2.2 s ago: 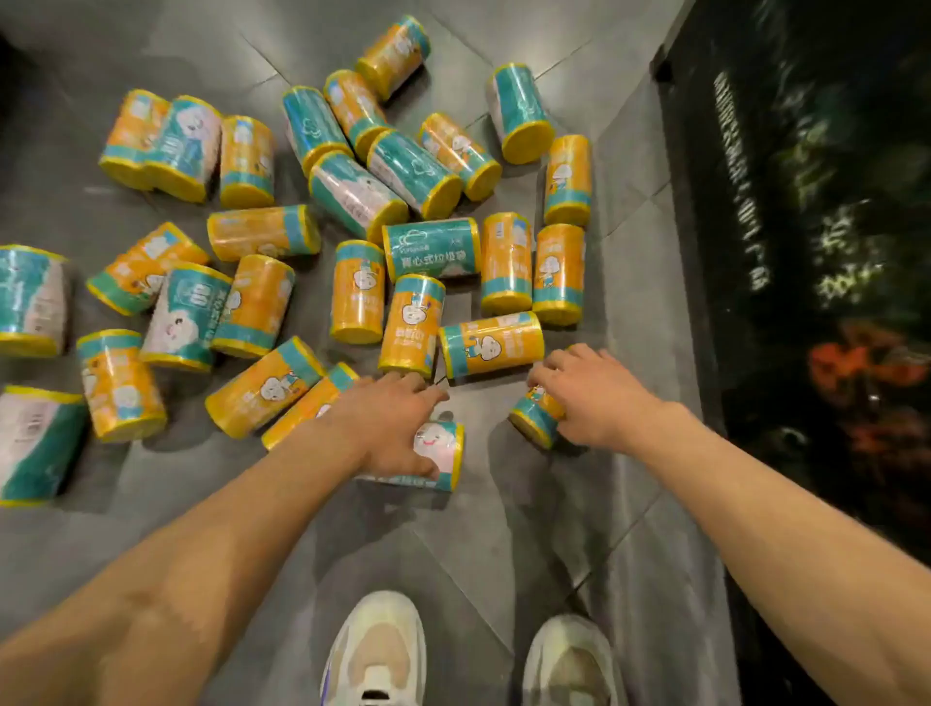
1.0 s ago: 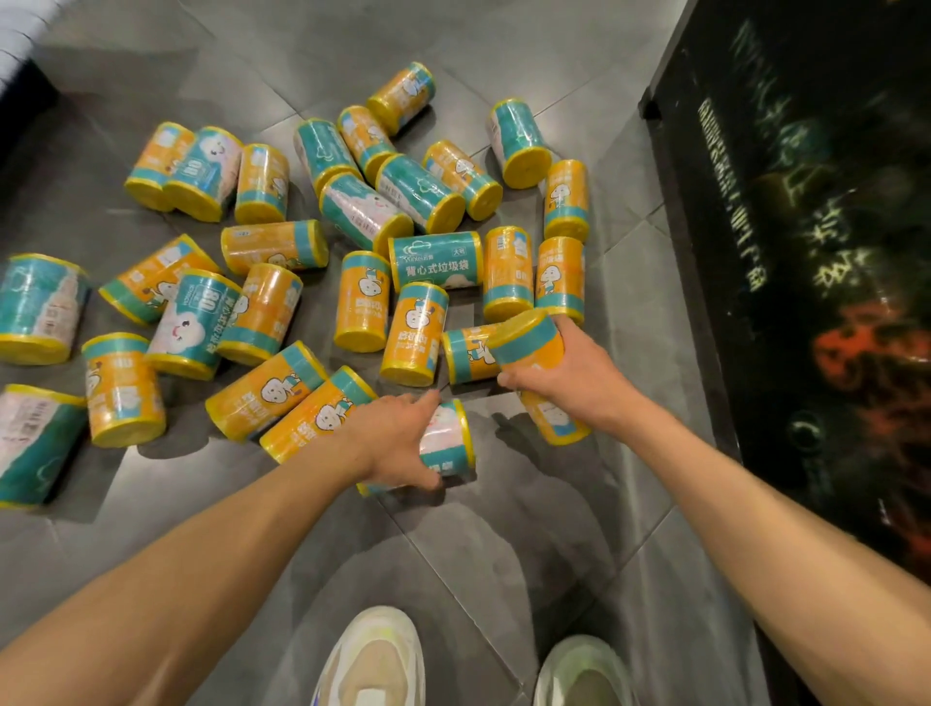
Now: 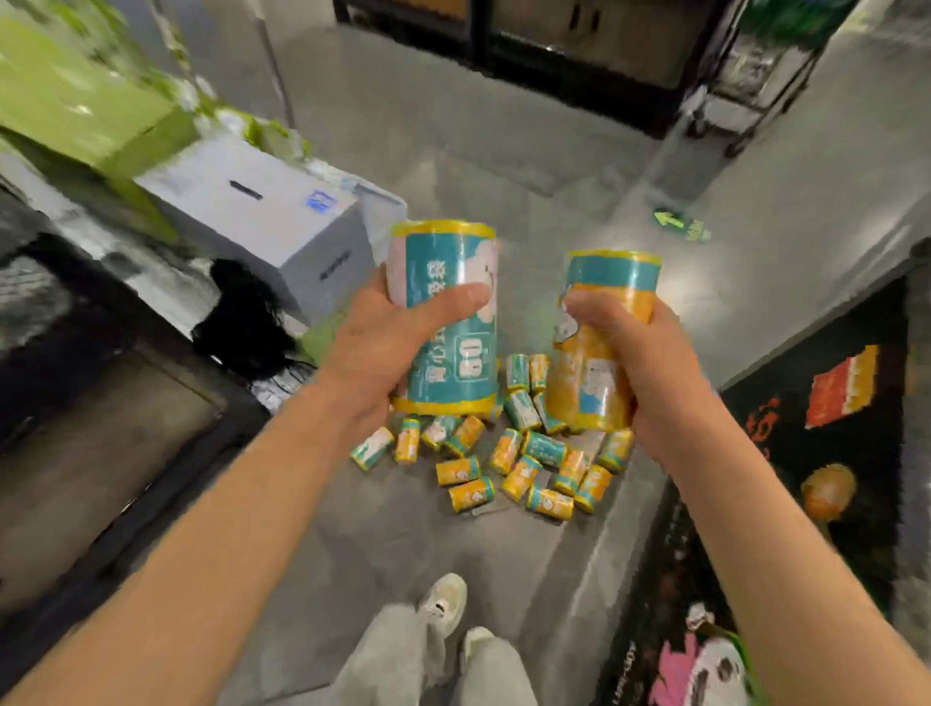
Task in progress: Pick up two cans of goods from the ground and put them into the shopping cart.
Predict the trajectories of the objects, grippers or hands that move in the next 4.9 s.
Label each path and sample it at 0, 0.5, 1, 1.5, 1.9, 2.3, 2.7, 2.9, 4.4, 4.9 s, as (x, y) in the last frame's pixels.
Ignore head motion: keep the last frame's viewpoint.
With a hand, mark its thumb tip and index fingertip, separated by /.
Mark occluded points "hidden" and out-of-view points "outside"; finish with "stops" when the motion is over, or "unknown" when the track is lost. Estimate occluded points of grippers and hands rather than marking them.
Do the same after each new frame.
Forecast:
teal and white can with yellow ends: (445, 319) hidden hidden hidden hidden hidden hidden outside outside outside
orange can with teal band: (601, 341) hidden hidden hidden hidden hidden hidden outside outside outside

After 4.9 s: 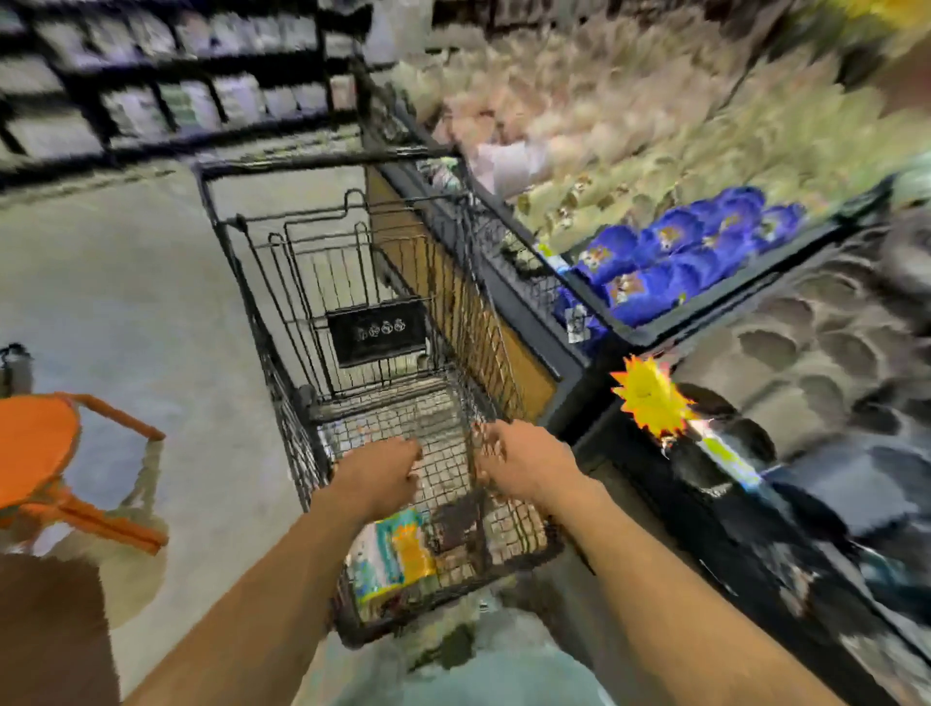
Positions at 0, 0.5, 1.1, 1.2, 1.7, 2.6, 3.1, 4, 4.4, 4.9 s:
left hand: (414, 474)/(415, 457) outside unknown
right hand: (481, 454)/(492, 443) outside unknown

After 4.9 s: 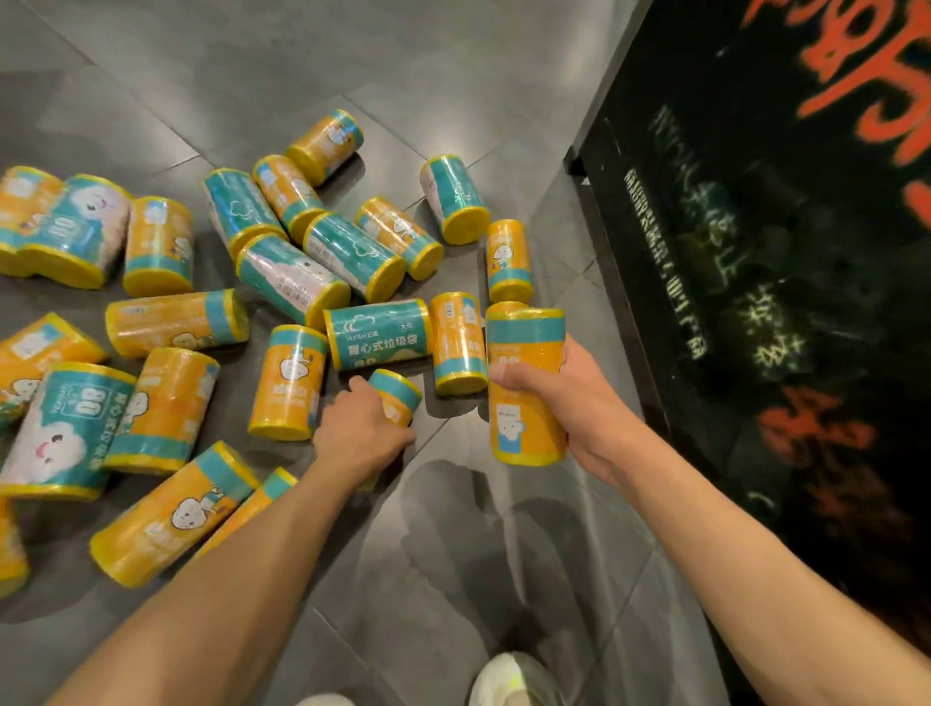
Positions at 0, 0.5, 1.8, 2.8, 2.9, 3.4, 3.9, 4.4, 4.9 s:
orange can with teal band: (527, 386) (567, 138) hidden hidden hidden hidden hidden hidden hidden
orange can with teal band: (378, 422) (157, 184) hidden hidden hidden hidden hidden hidden hidden
left hand: (414, 432)/(366, 401) (287, 59)/(186, 52) unknown
right hand: (488, 376)/(502, 335) (442, 82)/(463, 104) unknown

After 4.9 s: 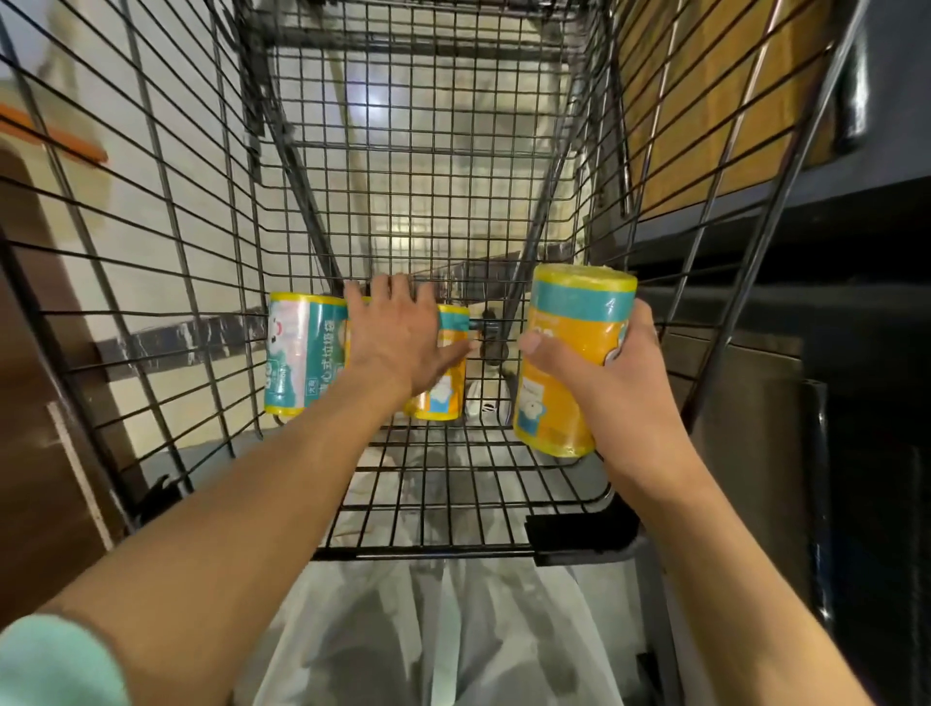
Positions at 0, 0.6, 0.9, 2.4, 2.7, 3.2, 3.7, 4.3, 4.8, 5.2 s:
orange can with teal band: (572, 360) (523, 374) (493, 357) hidden hidden hidden hidden hidden hidden hidden
orange can with teal band: (438, 362) (417, 382) (417, 382) hidden hidden hidden hidden hidden hidden hidden
left hand: (477, 336)/(419, 296) (334, 316)/(328, 279) (325, 334)/(324, 292) outside outside outside outside outside outside outside
right hand: (529, 346)/(573, 306) (483, 343)/(539, 343) (472, 342)/(519, 332) outside outside outside outside outside outside outside

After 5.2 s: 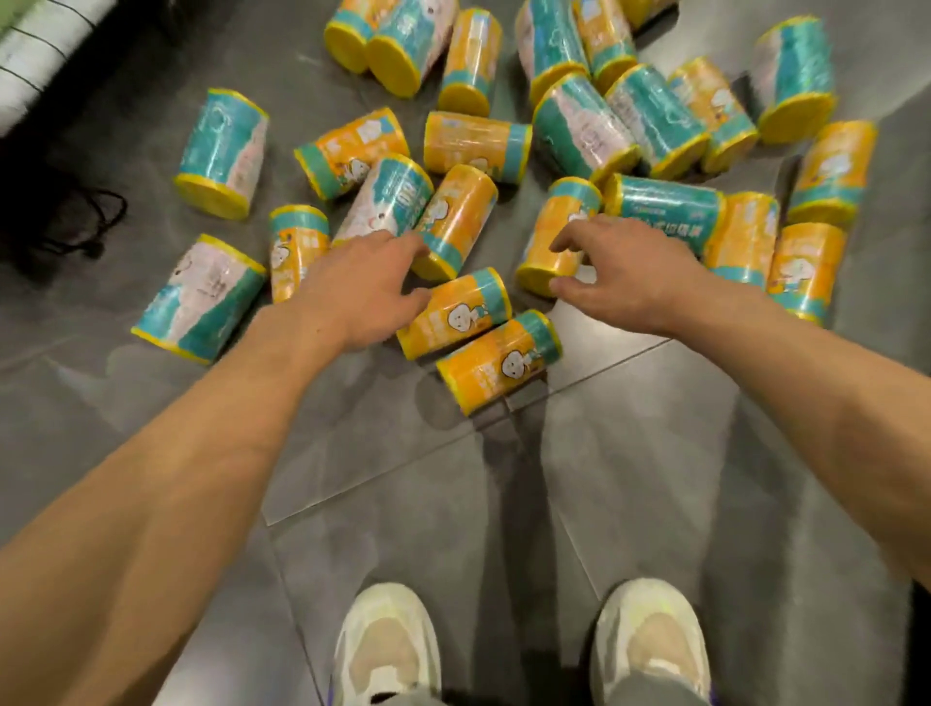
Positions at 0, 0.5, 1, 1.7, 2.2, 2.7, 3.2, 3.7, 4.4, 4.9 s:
orange can with teal band: (499, 360) (494, 365) (494, 400) (614, 308) (632, 273) hidden hidden hidden hidden hidden
orange can with teal band: (454, 313) (454, 313) (454, 313) (474, 317) (467, 278) hidden hidden hidden hidden hidden
left hand: (429, 293)/(418, 253) (382, 290)/(374, 248) (366, 313)/(359, 279) (496, 357)/(458, 290) (512, 282)/(461, 240) unknown
right hand: (550, 279)/(554, 243) (504, 369)/(486, 317) (508, 442)/(476, 367) (569, 338)/(593, 265) (583, 279)/(599, 234) unknown

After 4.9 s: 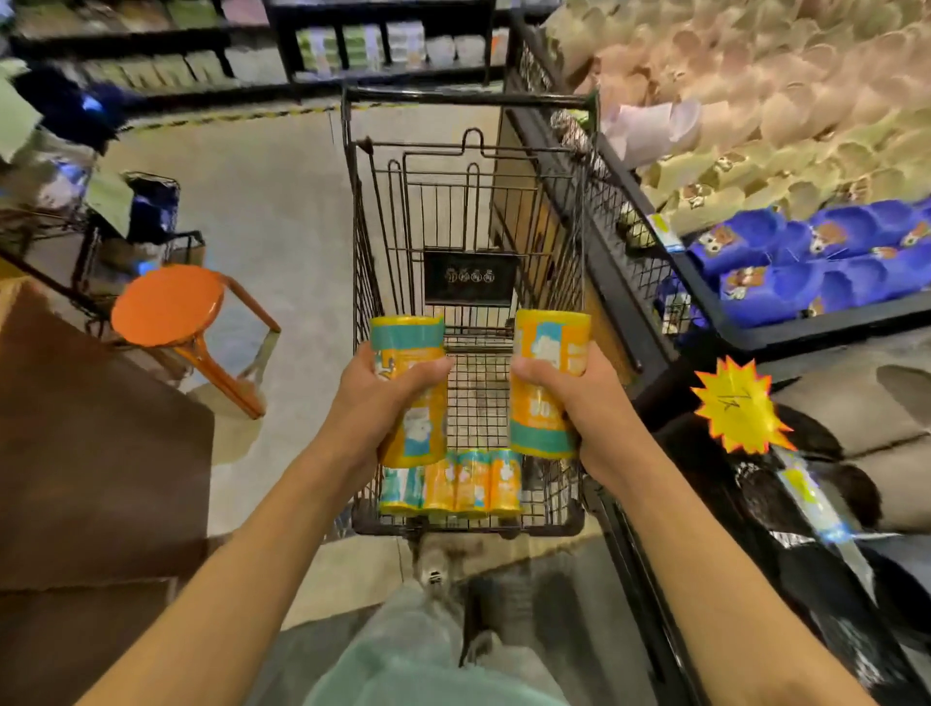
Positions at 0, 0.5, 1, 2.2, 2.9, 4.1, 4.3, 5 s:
orange can with teal band: (548, 383) (493, 363) (451, 411) (430, 424) hidden hidden hidden hidden
orange can with teal band: (412, 390) (406, 361) (411, 407) (409, 411) hidden hidden hidden hidden
left hand: (450, 367)/(424, 348) (429, 346)/(406, 342) (433, 394)/(399, 388) (405, 406)/(414, 382) (454, 396)/(470, 375) unknown
right hand: (509, 365)/(534, 343) (469, 351)/(485, 348) (432, 399)/(445, 404) (423, 422)/(438, 420) (523, 405)/(535, 395) unknown

